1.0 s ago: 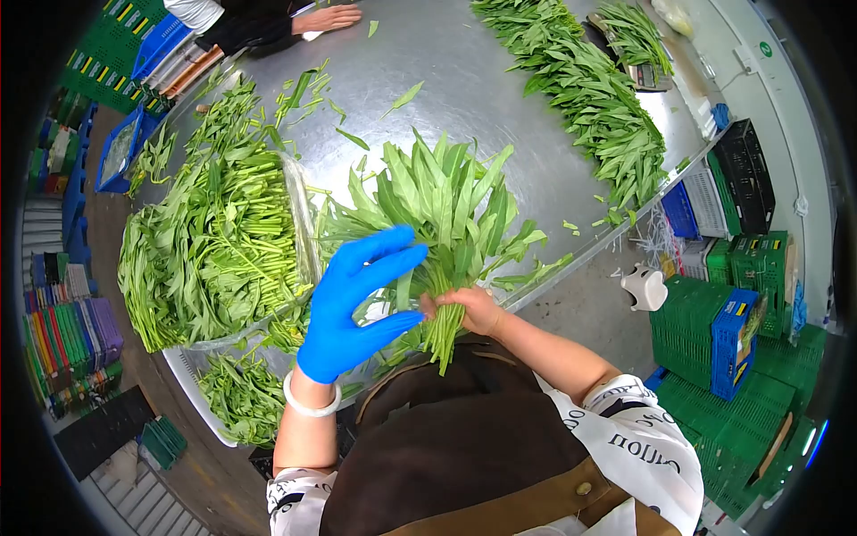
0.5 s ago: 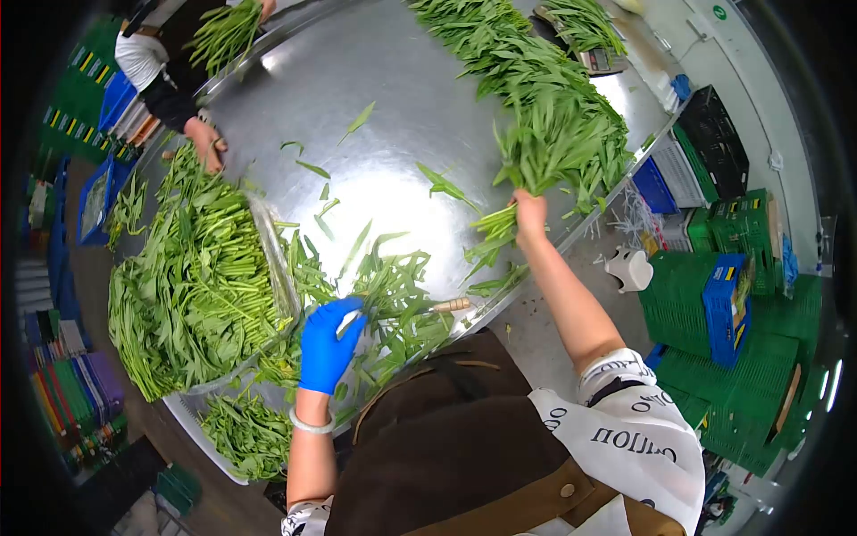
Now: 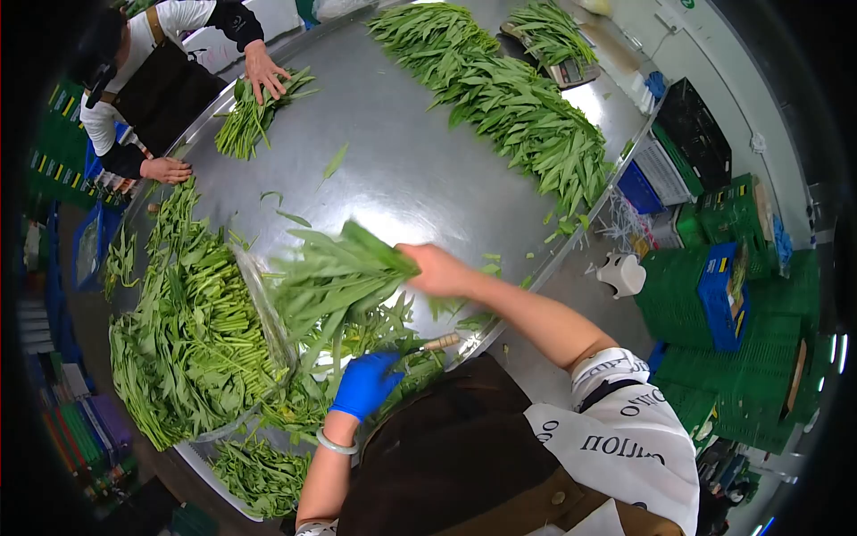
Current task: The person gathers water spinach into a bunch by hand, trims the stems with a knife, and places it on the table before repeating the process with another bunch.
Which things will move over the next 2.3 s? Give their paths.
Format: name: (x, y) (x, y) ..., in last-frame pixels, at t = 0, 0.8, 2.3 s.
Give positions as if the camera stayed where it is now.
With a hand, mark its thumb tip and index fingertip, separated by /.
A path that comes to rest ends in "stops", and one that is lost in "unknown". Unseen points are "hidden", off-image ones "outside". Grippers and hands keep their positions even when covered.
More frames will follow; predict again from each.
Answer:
trimmed bunch of water spinach: (341, 275) (418, 150) (418, 150)
loose spinach leaf scraps: (368, 342) (365, 345) (233, 490)
left hand: (402, 375)/(397, 356) (355, 315)/(345, 287) (146, 432)/(131, 424)
right hand: (402, 281)/(393, 261) (420, 251)/(409, 246) (330, 415)/(316, 406)

